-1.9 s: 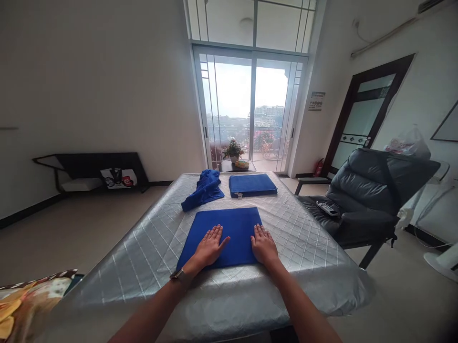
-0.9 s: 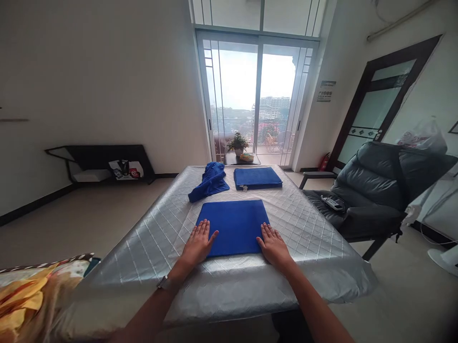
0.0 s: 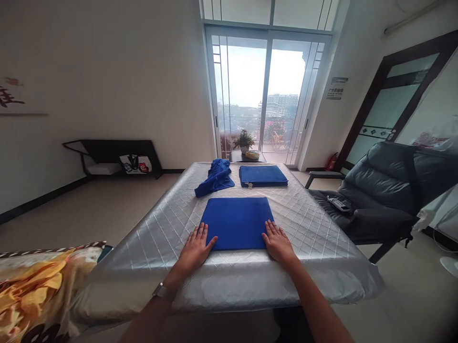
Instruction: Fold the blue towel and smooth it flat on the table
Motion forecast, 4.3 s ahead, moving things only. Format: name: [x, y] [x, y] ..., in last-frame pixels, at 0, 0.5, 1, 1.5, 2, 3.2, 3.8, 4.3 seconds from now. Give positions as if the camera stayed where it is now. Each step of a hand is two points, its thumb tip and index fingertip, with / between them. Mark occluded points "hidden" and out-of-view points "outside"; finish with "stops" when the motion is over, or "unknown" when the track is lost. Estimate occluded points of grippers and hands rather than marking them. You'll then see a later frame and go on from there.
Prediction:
left hand: [214, 238]/[205, 226] [216, 238]/[207, 226] [210, 235]/[208, 227] [270, 225]/[267, 215] [231, 219]/[224, 210] [219, 218]/[210, 211] [263, 214]/[258, 207] [224, 204]/[216, 200]
right hand: [264, 234]/[266, 223] [266, 231]/[267, 221] [262, 222]/[265, 213] [264, 223]/[265, 213] [263, 222]/[265, 213] [260, 211]/[263, 205] stops

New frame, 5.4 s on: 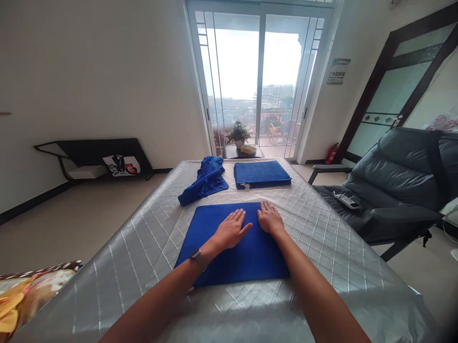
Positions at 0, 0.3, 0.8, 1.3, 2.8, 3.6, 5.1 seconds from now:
left hand: [250, 223]/[244, 211] [266, 211]/[260, 203] [218, 212]/[210, 205] [216, 211]/[207, 205] [266, 217]/[262, 206] [212, 212]/[202, 206] [271, 227]/[265, 215]
right hand: [259, 211]/[262, 202] [260, 212]/[262, 202] [259, 210]/[262, 202] [260, 210]/[263, 202] [259, 212]/[260, 202] [258, 209]/[260, 201] [262, 225]/[263, 212]

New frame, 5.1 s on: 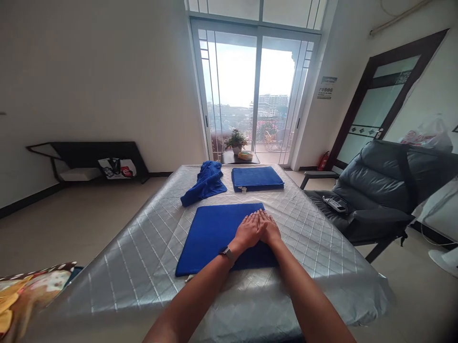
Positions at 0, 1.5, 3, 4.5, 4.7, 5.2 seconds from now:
left hand: [265, 224]/[259, 215] [262, 238]/[256, 225] [208, 257]/[197, 239] stops
right hand: [257, 223]/[258, 212] [261, 239]/[260, 226] [260, 247]/[262, 233] [260, 247]/[262, 233] [260, 247]/[263, 233] [258, 230]/[261, 220]

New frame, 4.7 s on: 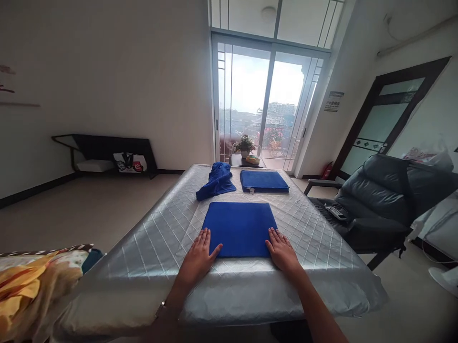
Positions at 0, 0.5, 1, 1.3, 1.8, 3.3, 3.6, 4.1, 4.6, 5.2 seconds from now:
left hand: [221, 245]/[210, 230] [220, 244]/[210, 230] [261, 239]/[255, 227] [273, 230]/[268, 220] [227, 227]/[219, 217] [264, 229]/[260, 219] [266, 221]/[260, 213] [225, 214]/[216, 208] [225, 213]/[215, 208] [237, 216]/[233, 209]
right hand: [267, 241]/[269, 230] [265, 227]/[268, 218] [266, 228]/[268, 219] [267, 231]/[267, 220] unknown

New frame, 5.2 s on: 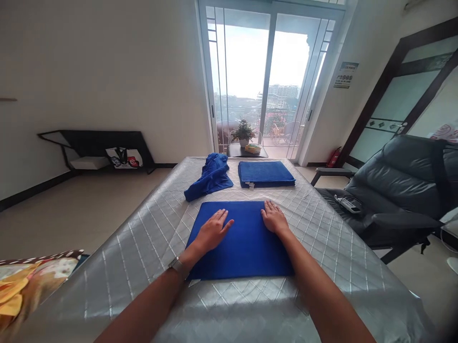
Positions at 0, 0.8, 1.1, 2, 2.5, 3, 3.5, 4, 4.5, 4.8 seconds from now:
left hand: [233, 221]/[228, 210] [250, 207]/[240, 201] [224, 207]/[214, 201] [217, 207]/[207, 201] [215, 209]/[207, 201] [241, 214]/[235, 204] [249, 218]/[241, 209] [220, 222]/[211, 212] stops

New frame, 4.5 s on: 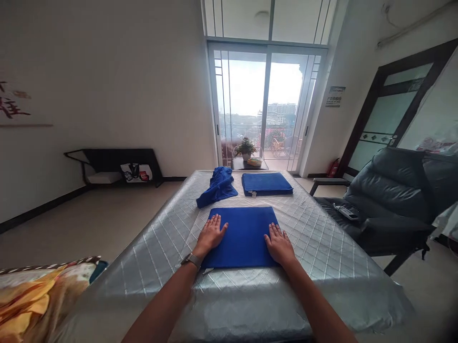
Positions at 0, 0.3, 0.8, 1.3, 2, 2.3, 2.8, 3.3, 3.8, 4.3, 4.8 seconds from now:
left hand: [227, 225]/[220, 217] [227, 225]/[221, 216] [275, 237]/[273, 227] [222, 251]/[219, 236] [225, 255]/[219, 237] [224, 254]/[218, 237] [265, 250]/[261, 235] [239, 253]/[235, 238] [219, 253]/[210, 240] [208, 256]/[206, 260] [210, 257]/[209, 264]
right hand: [266, 236]/[270, 226] [266, 236]/[270, 225] [270, 239]/[269, 225] [268, 236]/[270, 226] [270, 241]/[273, 230] [271, 250]/[272, 237] [271, 249]/[272, 236] [271, 249]/[272, 236] [275, 249]/[274, 236] stops

